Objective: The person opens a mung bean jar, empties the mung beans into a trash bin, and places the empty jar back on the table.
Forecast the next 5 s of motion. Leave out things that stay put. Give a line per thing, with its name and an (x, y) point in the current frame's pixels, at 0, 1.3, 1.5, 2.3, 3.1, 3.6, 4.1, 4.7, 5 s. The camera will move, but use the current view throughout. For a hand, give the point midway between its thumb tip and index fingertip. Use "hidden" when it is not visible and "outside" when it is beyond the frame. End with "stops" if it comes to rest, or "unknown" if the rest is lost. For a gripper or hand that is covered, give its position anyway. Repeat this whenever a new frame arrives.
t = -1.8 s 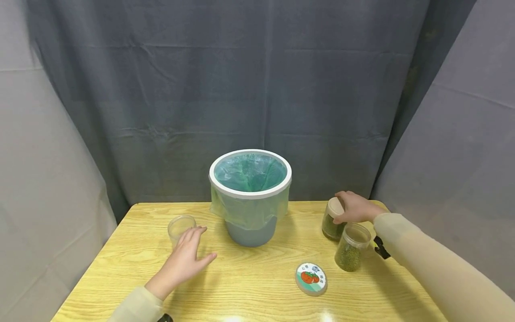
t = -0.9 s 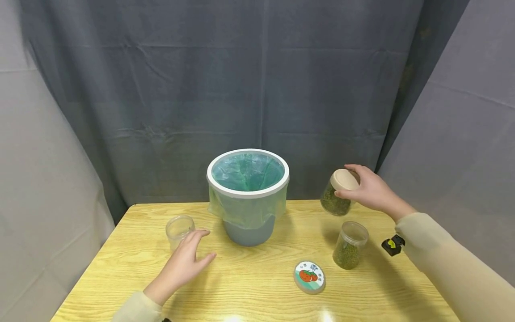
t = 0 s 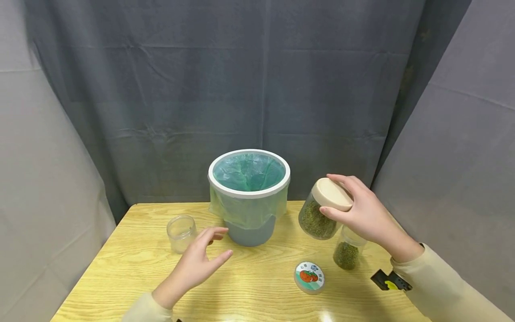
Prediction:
clear jar of mung beans: (321, 213) (275, 260) (274, 264) (261, 252) (256, 254) (252, 255) (250, 259) stops
beige jar lid: (332, 194) (292, 243) (290, 247) (284, 242) (276, 244) (270, 246) (268, 250) (270, 256) (271, 256)
left hand: (239, 239) (280, 254) (282, 259) (267, 245) (256, 240) (251, 240) (254, 244) (257, 247) (257, 247)
right hand: (328, 191) (289, 236) (287, 240) (282, 234) (275, 233) (267, 236) (265, 243) (265, 252) (267, 251)

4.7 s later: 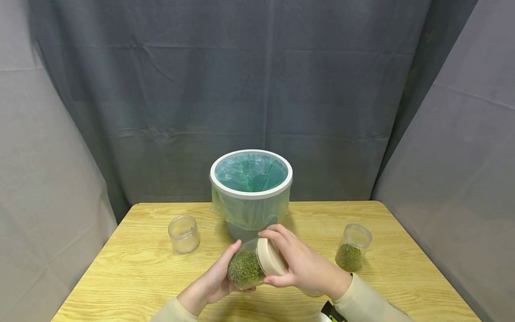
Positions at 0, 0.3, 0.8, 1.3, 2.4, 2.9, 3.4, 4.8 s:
beige jar lid: (272, 258) (273, 258) (277, 251) (278, 250) (280, 250) (279, 251) (279, 252) (301, 245)
right hand: (268, 254) (269, 252) (278, 235) (278, 239) (277, 244) (276, 245) (278, 246) (301, 240)

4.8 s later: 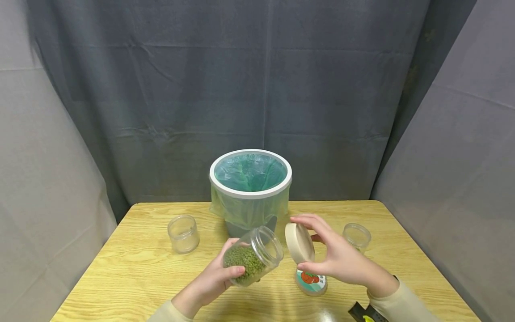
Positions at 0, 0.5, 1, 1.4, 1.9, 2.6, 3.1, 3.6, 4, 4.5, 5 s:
clear jar of mung beans: (252, 257) (246, 250) (242, 249) (241, 250) (241, 252) (237, 249) (231, 244) (225, 236) (219, 229) (214, 218) (209, 209)
beige jar lid: (299, 244) (320, 262) (340, 284) (347, 297) (352, 300) stops
left hand: (254, 253) (249, 244) (247, 243) (246, 245) (245, 246) (242, 242) (234, 240) (229, 232) (223, 223) (217, 214) (212, 207)
right hand: (299, 239) (315, 259) (337, 282) (346, 293) (349, 297) (344, 289) (336, 264) (325, 227) (322, 205) (317, 189) (309, 182)

